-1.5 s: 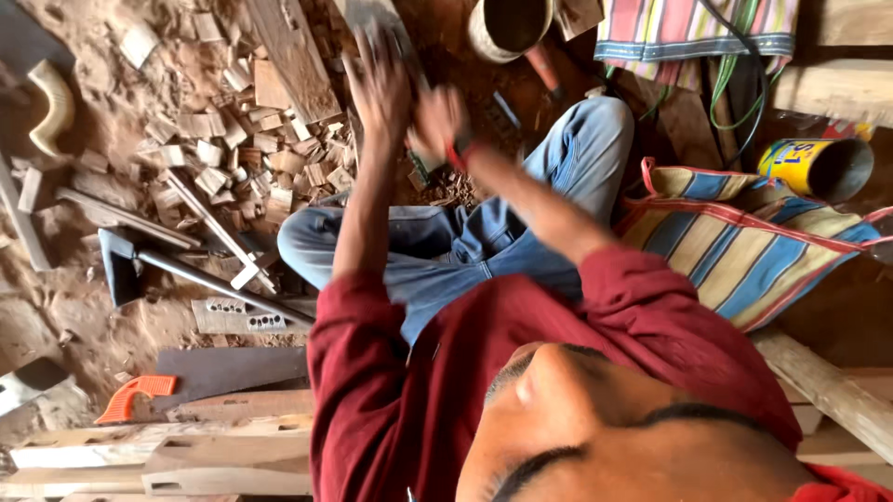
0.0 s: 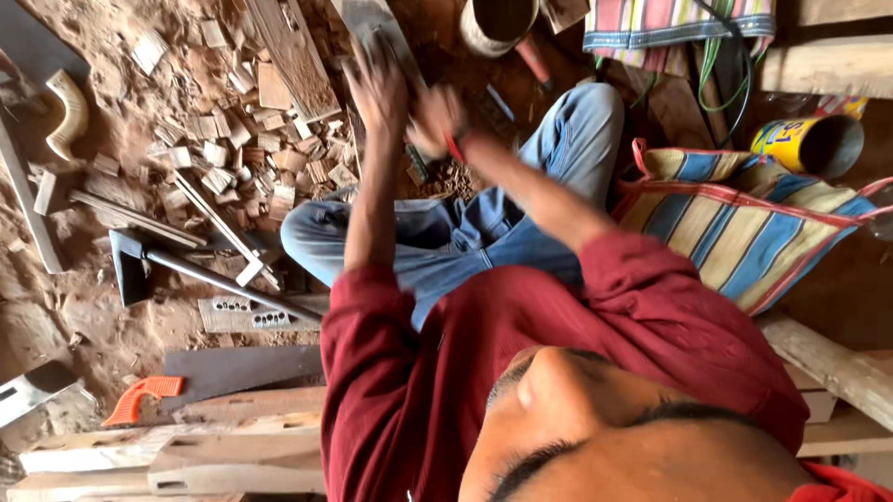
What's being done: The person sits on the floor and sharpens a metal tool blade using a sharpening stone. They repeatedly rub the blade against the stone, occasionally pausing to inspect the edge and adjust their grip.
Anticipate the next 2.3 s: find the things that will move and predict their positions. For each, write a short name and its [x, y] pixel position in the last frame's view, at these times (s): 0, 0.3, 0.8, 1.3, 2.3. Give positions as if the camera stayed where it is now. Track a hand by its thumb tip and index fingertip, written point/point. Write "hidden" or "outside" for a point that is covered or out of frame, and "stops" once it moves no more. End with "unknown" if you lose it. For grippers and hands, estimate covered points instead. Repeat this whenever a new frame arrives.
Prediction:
flat metal tool blade: [407, 77] [407, 69] [404, 67] [399, 55] [407, 85]
right hand: [396, 131]/[410, 119] [403, 137]/[403, 111] [402, 140]/[420, 136] [395, 115]/[407, 98] [388, 114]/[412, 82]

